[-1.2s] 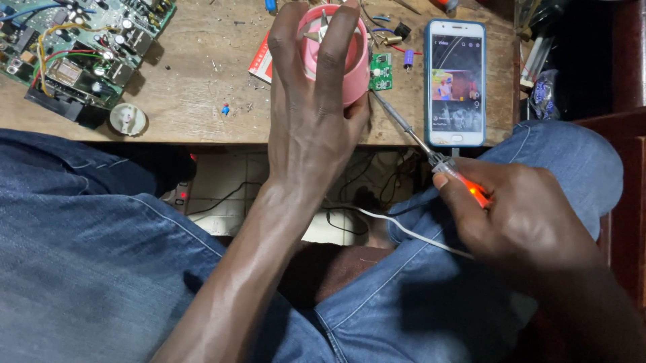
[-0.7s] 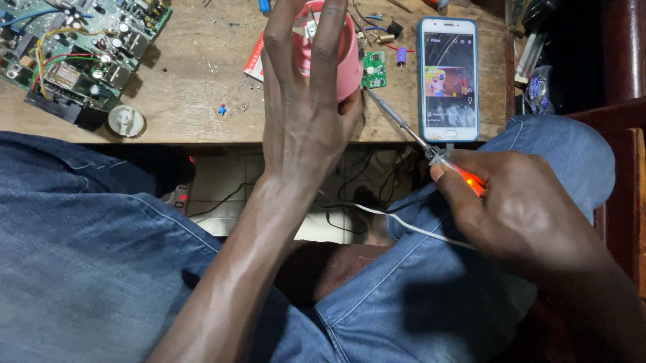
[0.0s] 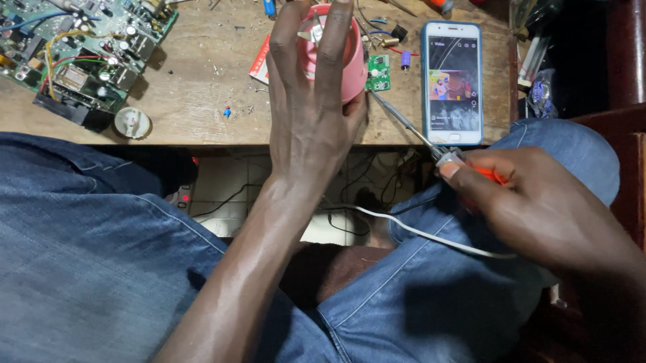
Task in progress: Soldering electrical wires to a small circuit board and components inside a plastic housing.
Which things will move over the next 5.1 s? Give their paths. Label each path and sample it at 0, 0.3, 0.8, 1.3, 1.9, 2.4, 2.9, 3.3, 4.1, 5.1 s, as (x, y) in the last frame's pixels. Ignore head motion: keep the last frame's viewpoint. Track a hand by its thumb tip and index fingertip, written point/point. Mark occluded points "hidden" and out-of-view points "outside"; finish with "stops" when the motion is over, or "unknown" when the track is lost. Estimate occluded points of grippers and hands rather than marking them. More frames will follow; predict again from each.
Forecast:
pink plastic blender housing: (331, 53) (331, 52) (330, 53) (333, 48) (342, 24) (355, 58) (365, 85) hidden hidden hidden
left hand: (351, 85)/(341, 7) (349, 86)/(340, 6) (348, 83)/(341, 7) (330, 88)/outside (356, 44)/(361, 26) (343, 87)/(343, 63) (342, 98)/(334, 70) (344, 88)/(340, 68) (332, 76)/(331, 79) (335, 89)/(332, 74)
right hand: (443, 158)/(490, 210) (447, 162)/(490, 211) (443, 161)/(488, 210) (445, 155)/(492, 208) (449, 147)/(500, 193) (455, 150)/(501, 198) (454, 151)/(498, 196) (445, 152)/(490, 198) (444, 158)/(482, 206) (443, 152)/(486, 205)

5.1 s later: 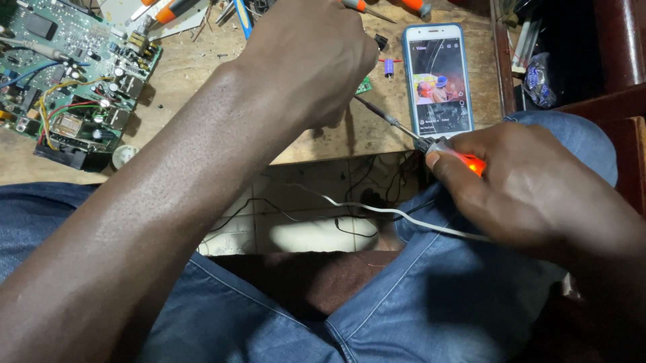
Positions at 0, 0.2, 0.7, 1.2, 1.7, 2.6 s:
soldering iron with orange handle: (429, 147) (430, 146) (432, 145) (433, 144) (438, 126) (441, 139)
left hand: (320, 99)/(315, 85) (319, 96)/(318, 87) (317, 89)/(320, 89) (319, 69)/(323, 90) (331, 66)/(328, 90) (336, 68)/(333, 93)
right hand: (431, 153)/(478, 202) (431, 151)/(486, 201) (434, 150)/(477, 198) (432, 154)/(462, 194) (440, 133)/(491, 179) (442, 146)/(468, 182)

